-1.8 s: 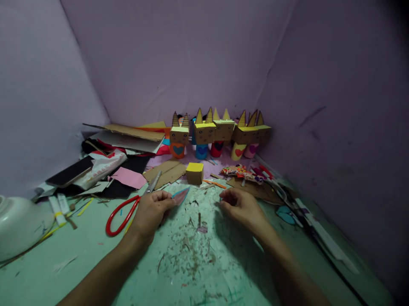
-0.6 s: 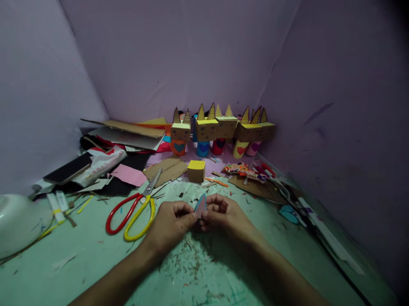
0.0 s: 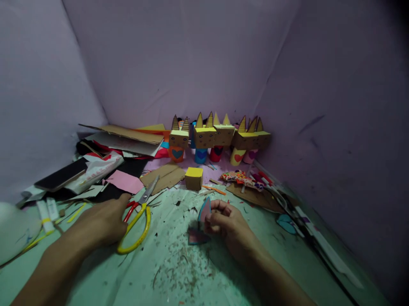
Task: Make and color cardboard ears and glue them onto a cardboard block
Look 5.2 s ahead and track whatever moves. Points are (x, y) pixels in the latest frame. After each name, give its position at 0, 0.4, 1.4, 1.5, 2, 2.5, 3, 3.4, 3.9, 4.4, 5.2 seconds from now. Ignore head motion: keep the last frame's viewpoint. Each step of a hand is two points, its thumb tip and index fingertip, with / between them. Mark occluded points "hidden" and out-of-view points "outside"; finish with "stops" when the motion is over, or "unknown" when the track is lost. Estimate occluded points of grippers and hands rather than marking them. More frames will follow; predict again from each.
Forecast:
pink and blue cardboard ear: (197, 238) (197, 238) (197, 238) (197, 238) (197, 238) (200, 240) (199, 217) stops
pink and blue cardboard ear: (205, 212) (229, 196) (222, 198) (214, 207) (217, 202) (213, 205) (201, 216) stops
scissors with red and yellow handles: (140, 206) (141, 206) (183, 220) (175, 221) (146, 220) (147, 216) stops
right hand: (205, 219)/(206, 213) (231, 201)/(231, 196) (221, 205)/(221, 200) (215, 210)/(215, 204) (216, 207)/(217, 197) (212, 211)/(211, 206) (195, 228)/(196, 219) (202, 222)/(197, 217) (200, 216)/(199, 222) (200, 216)/(194, 223) (200, 217)/(198, 231)

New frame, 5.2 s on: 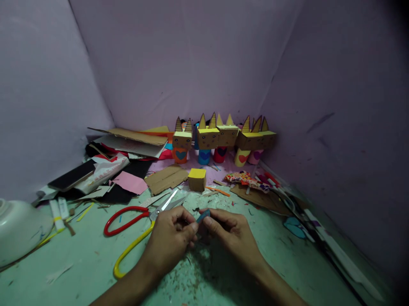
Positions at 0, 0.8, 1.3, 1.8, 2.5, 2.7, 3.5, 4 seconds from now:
pink and blue cardboard ear: (202, 218) (201, 219) (202, 220) (202, 218) (203, 219) (203, 220) (193, 221) (197, 213)
left hand: (203, 224)/(196, 227) (202, 225)/(194, 230) (201, 224)/(195, 231) (202, 224)/(195, 230) (202, 225)/(195, 228) (202, 224)/(195, 228) (195, 212)/(195, 214) (196, 212)/(190, 213)
right hand: (203, 218)/(201, 232) (202, 219)/(199, 232) (203, 219)/(203, 236) (204, 217)/(204, 235) (205, 218)/(204, 237) (205, 217)/(203, 235) (206, 213)/(208, 211) (203, 221)/(201, 203)

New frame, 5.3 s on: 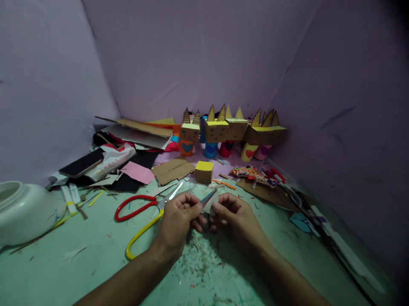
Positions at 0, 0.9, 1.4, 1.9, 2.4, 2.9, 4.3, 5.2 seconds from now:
pink and blue cardboard ear: (207, 199) (209, 199) (210, 201) (211, 203) (213, 206) (213, 209) (208, 211) (206, 211)
left hand: (206, 204)/(200, 205) (212, 210)/(210, 209) (214, 211)/(212, 210) (214, 213)/(214, 212) (215, 212)/(216, 214) (214, 215)/(219, 217) (207, 216)/(209, 214) (207, 217)/(209, 204)
right hand: (212, 204)/(216, 205) (211, 203)/(214, 204) (212, 206)/(215, 206) (211, 211)/(211, 209) (222, 206)/(212, 195) (222, 208)/(212, 202) (208, 218)/(208, 207) (212, 221)/(209, 209)

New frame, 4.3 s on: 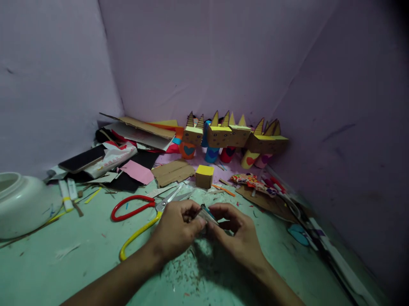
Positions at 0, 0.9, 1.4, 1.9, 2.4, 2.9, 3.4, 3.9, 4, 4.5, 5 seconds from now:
pink and blue cardboard ear: (207, 216) (206, 216) (206, 216) (209, 215) (212, 216) (209, 210) (203, 214) (206, 208) (207, 209) (209, 209) (198, 204)
left hand: (207, 221)/(208, 219) (207, 222)/(208, 208) (210, 223)/(208, 215) (210, 220)/(204, 217) (211, 228)/(206, 228) (213, 223)/(207, 216) (205, 208)/(199, 214) (209, 208)/(204, 211) (210, 211)/(205, 211) (215, 217)/(207, 211) (198, 201)/(193, 207)
right hand: (207, 223)/(208, 212) (212, 226)/(210, 214) (211, 227)/(209, 216) (212, 222)/(212, 214) (213, 222)/(206, 202) (213, 219)/(215, 213) (201, 224)/(206, 218) (200, 225)/(207, 218) (201, 224)/(210, 219) (208, 215)/(215, 213) (216, 202)/(215, 201)

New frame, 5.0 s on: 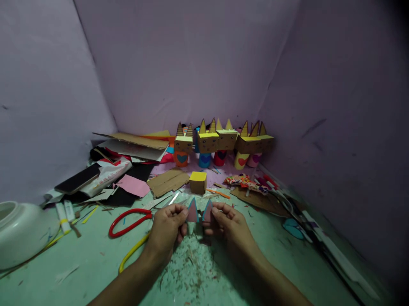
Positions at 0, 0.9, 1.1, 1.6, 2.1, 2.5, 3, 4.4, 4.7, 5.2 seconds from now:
pink and blue cardboard ear: (192, 212) (198, 213) (200, 214) (198, 218) (197, 217) (199, 217) (199, 216) (203, 218) stops
pink and blue cardboard ear: (207, 213) (200, 213) (202, 213) (198, 217) (198, 217) (199, 216) (202, 215) (205, 218) stops
left hand: (192, 208)/(188, 214) (197, 212)/(193, 218) (199, 214)/(194, 220) (198, 215)/(193, 220) (198, 216)/(194, 220) (198, 216)/(194, 221) (203, 222)/(202, 223) stops
right hand: (208, 207)/(208, 207) (201, 219)/(201, 209) (199, 220)/(200, 210) (200, 218)/(201, 211) (198, 219)/(204, 215) (199, 220)/(205, 214) (201, 225)/(201, 218) (209, 215)/(204, 211) stops

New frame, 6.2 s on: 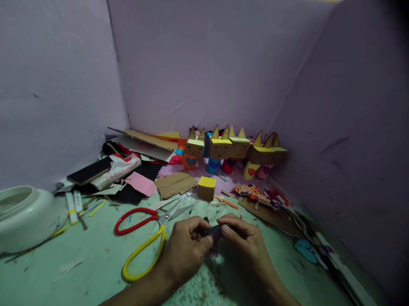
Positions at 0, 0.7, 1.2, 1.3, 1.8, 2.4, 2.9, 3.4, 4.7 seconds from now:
pink and blue cardboard ear: (212, 230) (215, 229) (222, 244) (222, 247) (210, 229) (210, 235) (213, 229) stops
pink and blue cardboard ear: (213, 231) (216, 228) (224, 245) (224, 248) (211, 226) (211, 234) (214, 227) stops
left hand: (217, 238)/(215, 238) (213, 237)/(211, 237) (215, 249)/(227, 250) (215, 250)/(228, 254) (214, 234)/(207, 228) (209, 231)/(204, 227) (215, 235)/(209, 225) (218, 234)/(211, 231) (211, 232)/(209, 231)
right hand: (221, 228)/(216, 225) (214, 230)/(214, 235) (221, 239)/(216, 237) (219, 242)/(215, 242) (213, 239)/(216, 227) (210, 241)/(210, 226) (214, 235)/(216, 229) (215, 231)/(212, 224) (216, 235)/(212, 229)

